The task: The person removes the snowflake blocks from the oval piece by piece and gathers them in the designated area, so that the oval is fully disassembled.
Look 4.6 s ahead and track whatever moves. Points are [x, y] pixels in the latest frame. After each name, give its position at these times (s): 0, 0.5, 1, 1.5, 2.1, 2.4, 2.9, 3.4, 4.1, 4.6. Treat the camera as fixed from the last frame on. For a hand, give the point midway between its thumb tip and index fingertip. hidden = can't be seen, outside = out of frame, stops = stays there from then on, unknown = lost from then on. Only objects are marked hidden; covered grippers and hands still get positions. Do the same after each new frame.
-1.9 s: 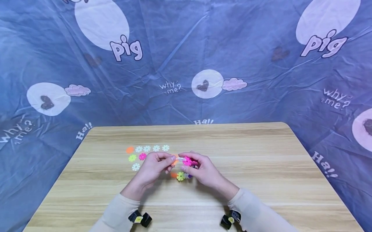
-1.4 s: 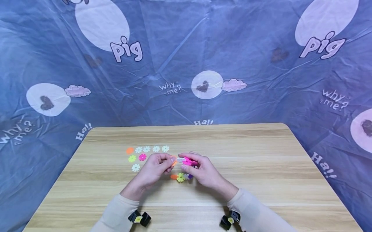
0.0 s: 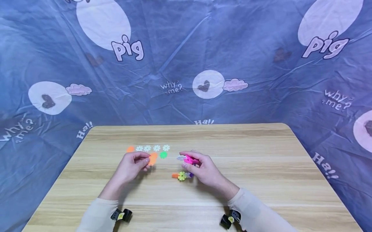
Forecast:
pale gray snowflake block: [181, 158] [180, 158] [180, 158] [181, 158] [180, 157] [180, 157] [179, 157] [178, 158] [174, 156] [172, 156]
bright pink snowflake block: [188, 160] [187, 160] [187, 160] [188, 160] [187, 159] [187, 159] [186, 159] [185, 160] [181, 158] [180, 158]
left hand: [152, 161] [146, 165] [148, 165] [151, 162] [159, 157] [168, 158] [179, 160] stops

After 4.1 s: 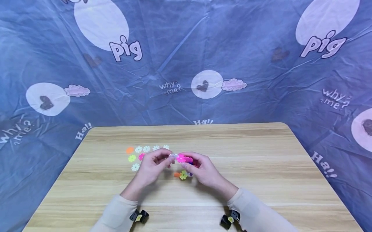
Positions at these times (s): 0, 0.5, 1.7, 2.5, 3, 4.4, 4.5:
pale gray snowflake block: [173, 157] [171, 157] [168, 157] [160, 156] [159, 161] [159, 165] [159, 165]
left hand: [176, 159] [177, 159] [173, 158] [162, 157] [159, 161] [162, 159] [165, 159]

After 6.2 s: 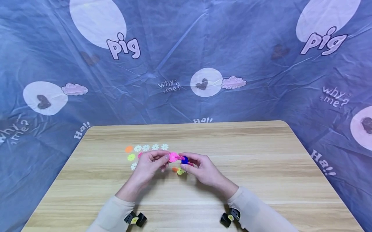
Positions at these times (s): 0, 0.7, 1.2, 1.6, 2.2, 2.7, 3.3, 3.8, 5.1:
left hand: [173, 158] [176, 163] [174, 164] [172, 156] [171, 153] [172, 151] [173, 151] [170, 149] [179, 162]

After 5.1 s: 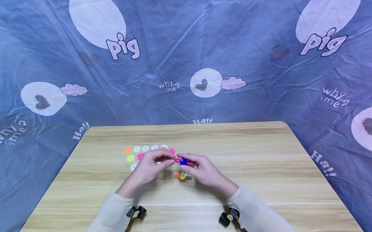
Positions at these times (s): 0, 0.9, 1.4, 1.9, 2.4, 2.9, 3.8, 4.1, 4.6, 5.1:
pink snowflake block: [177, 159] [176, 156] [174, 156] [171, 155] [168, 154] [167, 155] [169, 159] stops
left hand: [178, 163] [177, 159] [179, 160] [177, 159] [170, 155] [167, 156] [170, 160] [169, 160] [169, 157] [171, 157]

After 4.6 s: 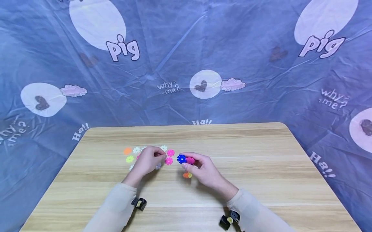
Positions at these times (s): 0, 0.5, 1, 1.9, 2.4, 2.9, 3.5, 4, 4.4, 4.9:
blue snowflake block: [181, 159] [181, 158] [180, 159] [177, 157] [175, 157] [174, 158] [173, 157] [172, 150] [175, 147] [178, 147]
pink snowflake block: [190, 160] [190, 160] [188, 161] [184, 159] stops
left hand: [168, 158] [170, 158] [176, 162] [176, 161] [179, 162] [179, 162] [177, 160] [174, 152] [176, 148] [179, 147]

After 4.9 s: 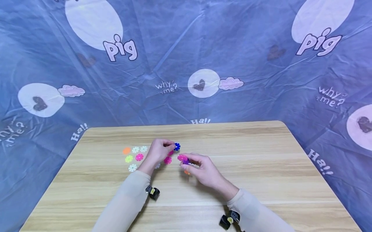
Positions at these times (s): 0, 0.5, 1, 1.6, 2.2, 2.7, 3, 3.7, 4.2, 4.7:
pink snowflake block: [182, 157] [182, 158] [182, 158] [181, 159] [181, 157] [179, 156] [177, 155] [174, 155] [173, 155] [172, 152]
left hand: [178, 147] [178, 146] [177, 147] [177, 145] [181, 159] [180, 157] [180, 158] [180, 159] [180, 159] [177, 153]

